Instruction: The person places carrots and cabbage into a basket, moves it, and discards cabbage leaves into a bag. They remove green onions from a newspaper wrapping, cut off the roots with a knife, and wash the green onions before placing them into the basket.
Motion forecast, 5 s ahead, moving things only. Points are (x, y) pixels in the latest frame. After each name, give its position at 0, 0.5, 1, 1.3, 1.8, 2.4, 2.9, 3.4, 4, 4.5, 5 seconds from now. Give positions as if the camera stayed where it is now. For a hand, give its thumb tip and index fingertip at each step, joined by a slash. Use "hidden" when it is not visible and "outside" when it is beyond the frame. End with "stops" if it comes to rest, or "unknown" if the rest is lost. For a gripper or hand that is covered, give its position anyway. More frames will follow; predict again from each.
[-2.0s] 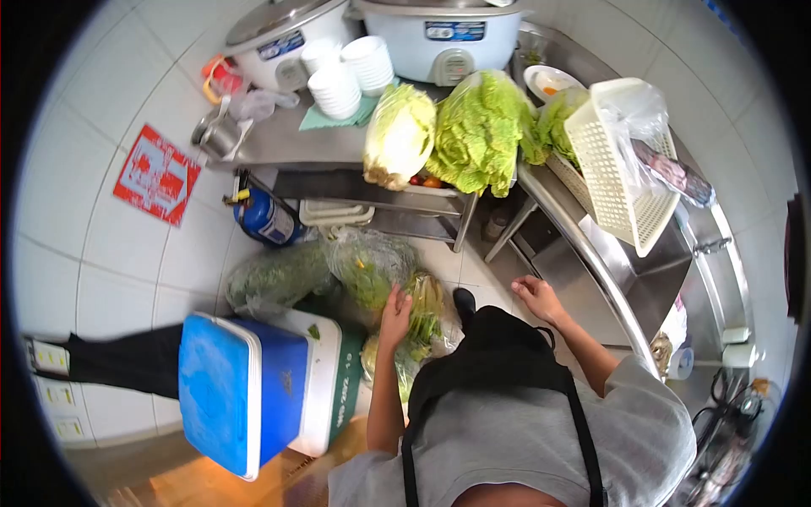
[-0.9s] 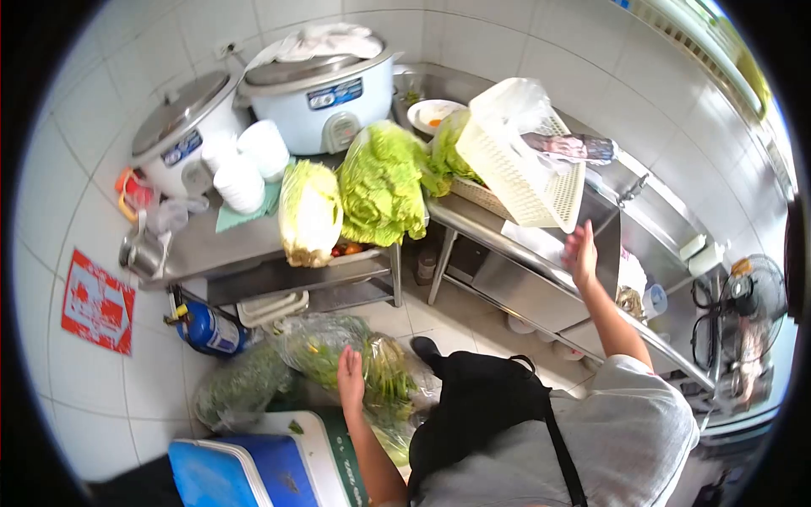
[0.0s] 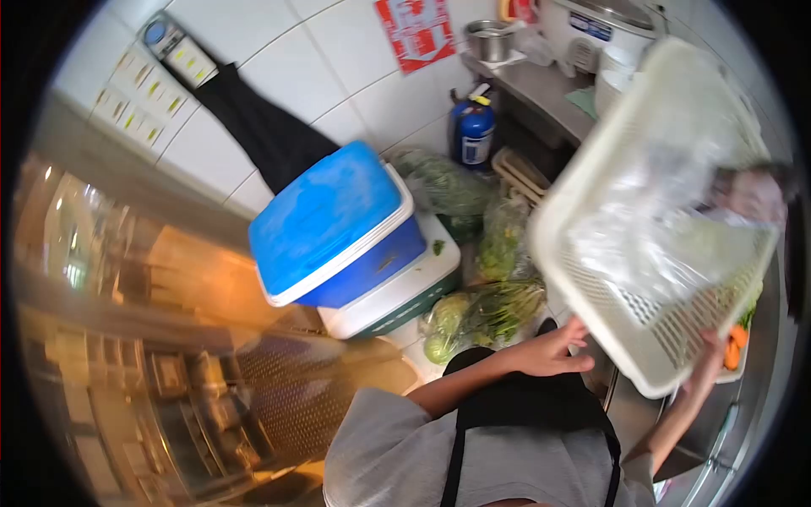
cream perforated plastic basket: (653, 228) (330, 216) (323, 188) stops
green onions wrapped in newspaper: (741, 193) (384, 137) (364, 116) stops
white basket of carrots: (735, 352) (735, 352) (735, 352) (735, 352) (740, 324) (732, 324) (734, 371) (686, 377) (523, 249) (545, 182) (557, 194)
medium napa cabbage: (741, 271) (741, 271) (741, 271) (741, 271) (733, 284) (729, 284) (739, 328) (667, 329) (494, 264) (527, 185) (536, 204)
white basket of red peppers: (616, 223) (616, 223) (616, 223) (616, 223) (616, 223) (616, 223) (616, 223) (616, 223) (616, 223) (616, 223) (627, 209)
left hand: (586, 363)/(594, 306) (289, 280)/(289, 272) (412, 205)/(404, 187) (691, 269)/(696, 249) (764, 269)/(754, 248) (755, 246)/(739, 246) (763, 279)/(744, 291) (666, 258)/(643, 287) (451, 265)/(461, 272) (511, 189)/(506, 198) (521, 213)/(518, 215)
right hand: (711, 332)/(713, 302) (406, 290)/(406, 260) (723, 336)/(731, 336) (769, 337)/(775, 348) (741, 370)/(738, 388) (726, 371)/(725, 371) (729, 420)/(727, 422) (703, 421)/(705, 413) (568, 229)/(566, 229) (601, 197)/(604, 189) (619, 231)/(620, 225)

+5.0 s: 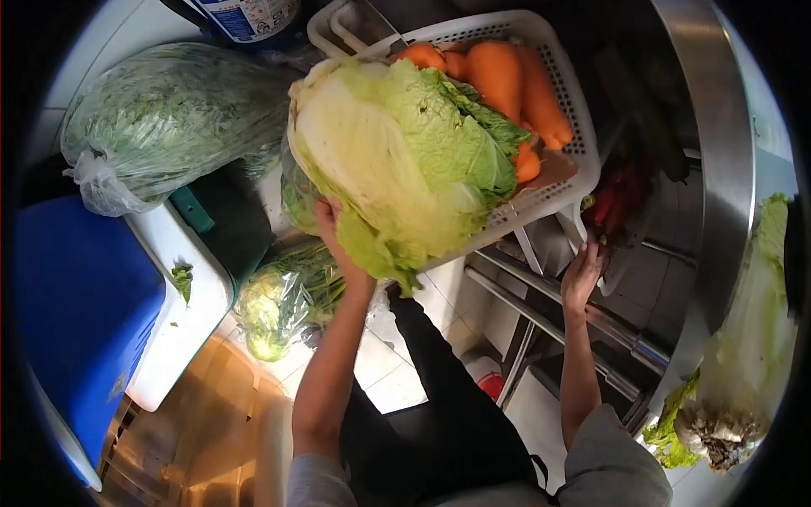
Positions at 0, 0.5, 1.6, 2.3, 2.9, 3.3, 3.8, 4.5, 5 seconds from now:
white basket of carrots: (469, 146) (530, 117) (519, 128) stops
medium napa cabbage: (395, 165) (504, 103) (534, 103) stops
small pale napa cabbage: (741, 349) (741, 349) (426, 361) (642, 174) hidden hidden hidden hidden hidden
large leafy napa cabbage: (669, 433) (669, 433) (669, 433) (669, 433) (669, 433) (702, 347) (716, 379) hidden outside
white basket of red peppers: (615, 209) (614, 215) (598, 242) stops
left hand: (344, 207)/(340, 195) (495, 133)/(457, 133) (330, 475)/(405, 406) (594, 265)/(553, 195) (641, 355)/(652, 302) (761, 402)/(764, 320) unknown
right hand: (585, 247)/(588, 232) (576, 245)/(585, 223) outside (686, 232)/(670, 195) (515, 408)/(551, 381) (733, 430)/(737, 390) (694, 478)/(710, 438) unknown

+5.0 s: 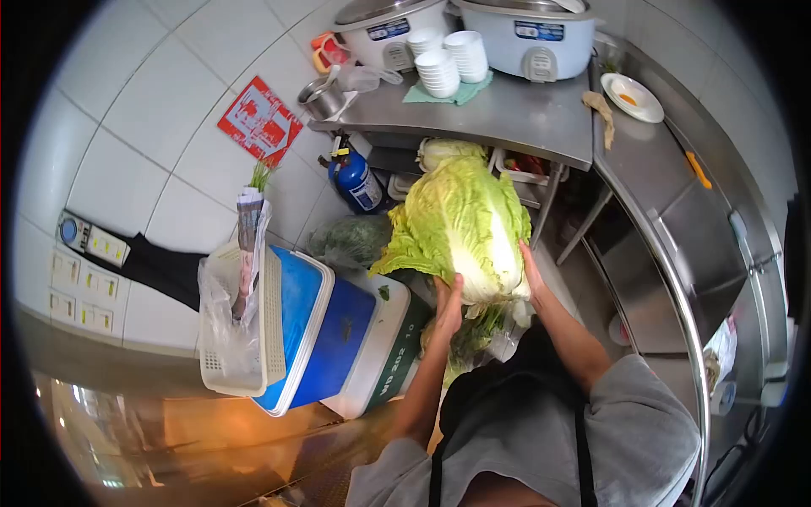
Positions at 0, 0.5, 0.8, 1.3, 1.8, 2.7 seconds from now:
large leafy napa cabbage: (463, 228) (631, 192) (693, 252) (713, 280) (632, 275) (677, 387)
outer napa cabbage leaves: hidden hidden (671, 181) (697, 199) (586, 274) (650, 407)
left hand: (454, 274)/(441, 264) (645, 264)/(603, 207) (683, 258)/(669, 242) (687, 268)/(684, 253) (665, 309)/(667, 309) (689, 427)/(685, 427)
right hand: (521, 238)/(497, 240) (664, 265)/(638, 236) (709, 316)/(695, 277) (722, 349)/(718, 324) (675, 334)/(714, 324) (680, 455)/(683, 466)

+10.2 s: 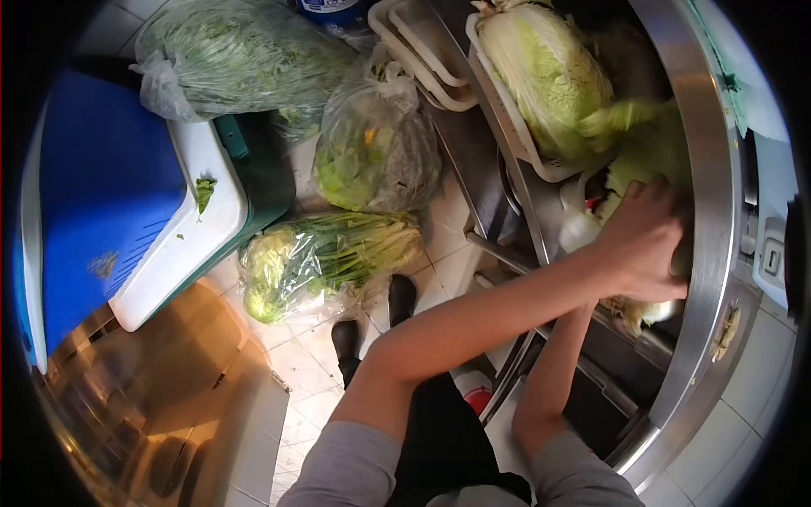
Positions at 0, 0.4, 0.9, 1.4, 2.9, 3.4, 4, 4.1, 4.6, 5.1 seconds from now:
large leafy napa cabbage: (646, 209) (640, 205) (650, 106) (639, 75) hidden hidden hidden hidden hidden hidden
clear plastic bag of cabbage and green stalks: (329, 264) (329, 264) (329, 264) (329, 264) (329, 264) (329, 264) (329, 264) (329, 264) (315, 267) (311, 271)
left hand: (682, 283)/(688, 203) (678, 178)/(653, 91) (634, 89)/(609, 31) (604, 139)/(530, 76) (266, 376)/(263, 365) (275, 388)/(271, 377) (292, 379)/(285, 370) (297, 366)/(291, 357) (319, 303)/(300, 296) (292, 326)/(296, 328)
right hand: (616, 248)/(610, 234) (639, 210)/(639, 201) (649, 149)/(659, 144) (659, 106)/(685, 118) (397, 381)/(407, 376) (442, 382)/(444, 382) (390, 356)/(394, 349) (372, 342)/(375, 336) (309, 292)/(308, 287) (293, 305)/(294, 297)

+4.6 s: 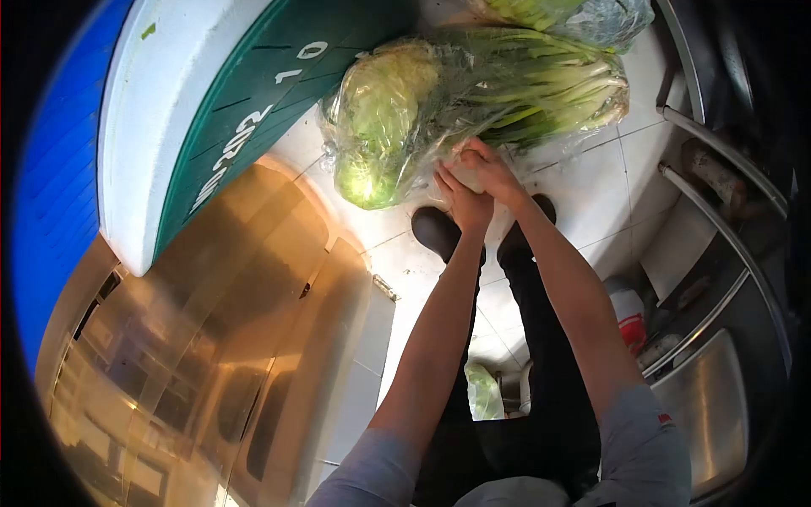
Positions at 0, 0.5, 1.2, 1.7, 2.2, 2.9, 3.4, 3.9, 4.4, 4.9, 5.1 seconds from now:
clear plastic bag of cabbage and green stalks: (471, 112) (471, 115) (470, 122) (476, 123) (480, 118) (493, 110) (502, 102) stops
round green cabbage: (370, 177) (370, 177) (391, 180) (456, 178) (451, 187) (466, 186) (654, 258) (670, 305) hidden hidden hidden
left hand: (481, 174)/(445, 162) (444, 217)/(454, 222) (347, 162)/(357, 161) (362, 195)/(381, 196) (491, 150)/(486, 144) (478, 150)/(449, 146) (681, 367)/(708, 311) (705, 240)/(718, 250) unknown
right hand: (467, 153)/(460, 146) (426, 179)/(426, 166) (457, 152)/(445, 143) (477, 159)/(491, 145) (491, 198)/(502, 161) (513, 161)/(489, 170) (682, 289)/(675, 262) unknown

